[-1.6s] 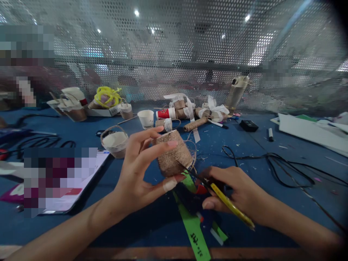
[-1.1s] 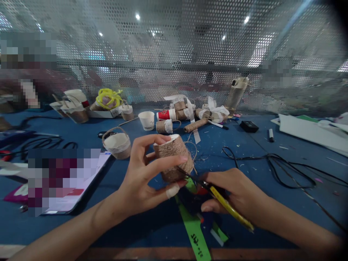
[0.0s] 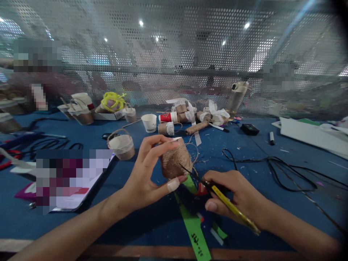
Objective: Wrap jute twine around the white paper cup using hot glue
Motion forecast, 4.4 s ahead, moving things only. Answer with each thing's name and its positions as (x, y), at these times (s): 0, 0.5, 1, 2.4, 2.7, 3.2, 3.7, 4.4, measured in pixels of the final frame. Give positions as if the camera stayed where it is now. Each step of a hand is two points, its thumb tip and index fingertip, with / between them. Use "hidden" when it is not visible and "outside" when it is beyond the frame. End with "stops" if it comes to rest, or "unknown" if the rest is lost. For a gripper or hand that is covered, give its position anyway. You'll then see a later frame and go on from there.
jute-wrapped paper cup: (176, 159) (176, 160) (174, 157) (173, 151) (174, 152) (172, 151) (172, 150) (176, 154)
scissors with yellow and red handles: (215, 191) (215, 191) (218, 142) (200, 153) stops
blue hot glue gun: (202, 206) (202, 206) (202, 206) (202, 206) (202, 206) (202, 206) (212, 205) (250, 187)
piece of jute twine: (196, 152) (195, 153) (195, 152) (191, 164) (191, 165) (191, 165) (190, 165) (194, 172)
left hand: (180, 177)/(179, 147) (182, 176)/(182, 147) (182, 176)/(176, 143) (168, 157)/(171, 136) (170, 157)/(173, 137) (169, 156)/(172, 136) (173, 155)/(173, 137) (174, 171)/(178, 141)
right hand: (200, 207)/(208, 199) (199, 208)/(210, 201) (202, 146)/(208, 146) (207, 193)/(206, 195) (206, 189)/(206, 195) (216, 209)/(197, 196) (215, 211)/(207, 203) (237, 191)/(241, 186)

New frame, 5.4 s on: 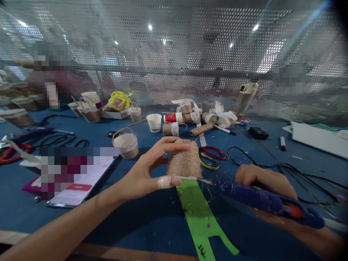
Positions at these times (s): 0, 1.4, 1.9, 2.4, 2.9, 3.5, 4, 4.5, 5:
blue hot glue gun: (264, 199) (264, 203) (263, 202) (262, 203) (262, 203) (260, 202) (259, 202) (259, 199) (214, 205)
piece of jute twine: (209, 192) (210, 193) (209, 193) (210, 194) (210, 195) (210, 195) (210, 196) (209, 193) (200, 174)
left hand: (179, 184)/(187, 150) (180, 186)/(188, 153) (181, 187)/(189, 153) (183, 188)/(190, 153) (185, 188)/(191, 154) (185, 189)/(192, 154) (186, 189)/(193, 155) (183, 180)/(190, 152) (183, 174)/(186, 146)
right hand: (240, 199)/(250, 195) (239, 197)/(250, 198) (242, 200)/(251, 198) (237, 191)/(249, 197) (251, 207)/(249, 197) (238, 201)/(247, 197) (236, 195)/(246, 197) (239, 194)/(248, 195) (221, 209)/(205, 195)

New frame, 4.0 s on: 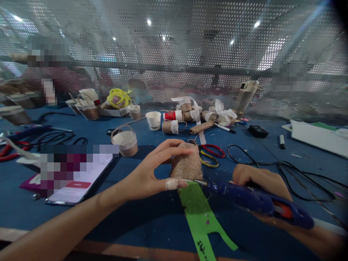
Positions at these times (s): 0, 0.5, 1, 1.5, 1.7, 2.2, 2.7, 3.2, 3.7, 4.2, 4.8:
jute-wrapped paper cup: (186, 163) (185, 158) (183, 155) (190, 164) (194, 166) (195, 164) (198, 169) (199, 168) (199, 169) (191, 158) (176, 148)
blue hot glue gun: (258, 199) (258, 197) (213, 202) (207, 207) stops
piece of jute twine: (209, 194) (209, 192) (199, 173) (211, 168) (216, 170) (220, 172) (220, 171) (217, 174) (219, 170) hidden (197, 179)
left hand: (186, 186)/(193, 153) (182, 178)/(189, 150) (182, 172)/(186, 144) (191, 186)/(195, 155) (197, 189)/(201, 156) (199, 188)/(200, 156) (201, 183)/(202, 155) (204, 191)/(201, 157) (204, 195)/(199, 158) (186, 161)/(183, 142) (161, 152)/(166, 129)
right hand: (235, 193)/(245, 195) (238, 191)/(247, 192) (219, 206)/(204, 192) (215, 194)/(210, 176) (212, 193)/(206, 182) (216, 185)/(211, 184) (224, 188)/(213, 181) (224, 185)/(219, 185) (226, 184)/(220, 182) (221, 172)/(216, 171) (211, 182)/(209, 185)

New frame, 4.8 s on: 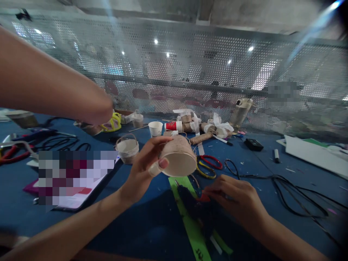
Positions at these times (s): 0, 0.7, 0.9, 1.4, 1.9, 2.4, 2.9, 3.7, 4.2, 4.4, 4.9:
jute-wrapped paper cup: (178, 157) (182, 184) (169, 170) (172, 194) (179, 216) (180, 217) (180, 211) (180, 211) (181, 169) (187, 182) (186, 194)
stack of red paper cups: (173, 126) (173, 126) (173, 126) (173, 126) (173, 126) (173, 126) (180, 128) (197, 132) (197, 134) (197, 126) (186, 112)
piece of jute twine: (197, 185) (190, 143) (183, 135) (179, 140) (180, 145) (183, 145) (185, 149) stops
left hand: (165, 160)/(170, 140) (157, 191)/(180, 160) (147, 162)/(169, 146) (149, 185)/(181, 166) (157, 220)/(191, 184) (165, 215)/(195, 184) (165, 209)/(194, 181) (169, 216)/(194, 181) (177, 166)/(185, 150) (180, 190)/(191, 164) (178, 209)/(193, 174)
right hand: (209, 192)/(207, 195) (199, 152)/(196, 163) (211, 128)/(205, 137) (191, 144)/(190, 138) (205, 167)/(204, 161) (195, 141)/(195, 137) unknown

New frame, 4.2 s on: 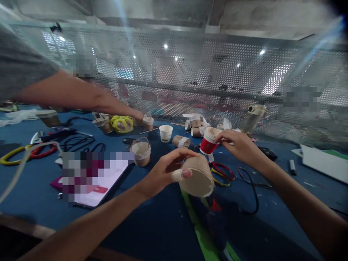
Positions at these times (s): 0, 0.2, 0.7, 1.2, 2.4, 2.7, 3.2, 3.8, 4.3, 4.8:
jute-wrapped paper cup: (196, 176) (203, 191) (204, 202) (202, 202) (198, 202) (196, 176) (194, 167) (193, 165) (192, 169) (193, 171)
blue hot glue gun: (214, 217) (214, 217) (214, 217) (214, 217) (214, 217) (214, 217) (214, 217) (216, 219) (218, 217) (236, 199)
stack of red paper cups: (210, 141) (210, 133) (199, 118) hidden (199, 111) (159, 123) stops
left hand: (194, 174)/(199, 157) (198, 199)/(206, 172) (196, 217)/(209, 183) (195, 217)/(209, 183) (195, 217)/(207, 184) (195, 185)/(198, 162) (194, 175)/(195, 156) (191, 165)/(190, 149) (187, 158)/(189, 154) (191, 160)/(190, 156)
right hand: (223, 141)/(216, 144) (223, 135)/(217, 136) (204, 122)/(203, 117) unknown

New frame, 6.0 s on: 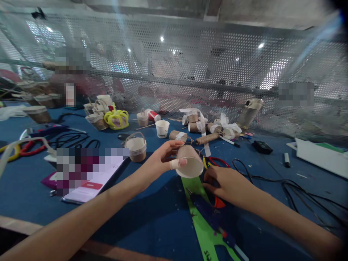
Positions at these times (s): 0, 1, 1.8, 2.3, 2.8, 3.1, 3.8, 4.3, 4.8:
jute-wrapped paper cup: (189, 162) (184, 159) (177, 150) (182, 159) (182, 157) (183, 155) (207, 174) (193, 154) (202, 170)
piece of jute twine: (195, 150) (195, 150) (195, 150) (197, 149) (199, 149) (200, 148) (207, 155) (217, 150) (222, 153)
left hand: (188, 160)/(185, 145) (182, 148)/(182, 144) (170, 138)/(175, 137) (179, 145)/(181, 145) (176, 143)/(189, 149) (177, 143)/(183, 146) (193, 190)/(206, 171) (187, 168)/(185, 145) (199, 187)/(197, 159)
right hand: (208, 185)/(207, 184) (203, 172)/(199, 169) (207, 168)/(203, 167) (187, 157)/(184, 151) unknown

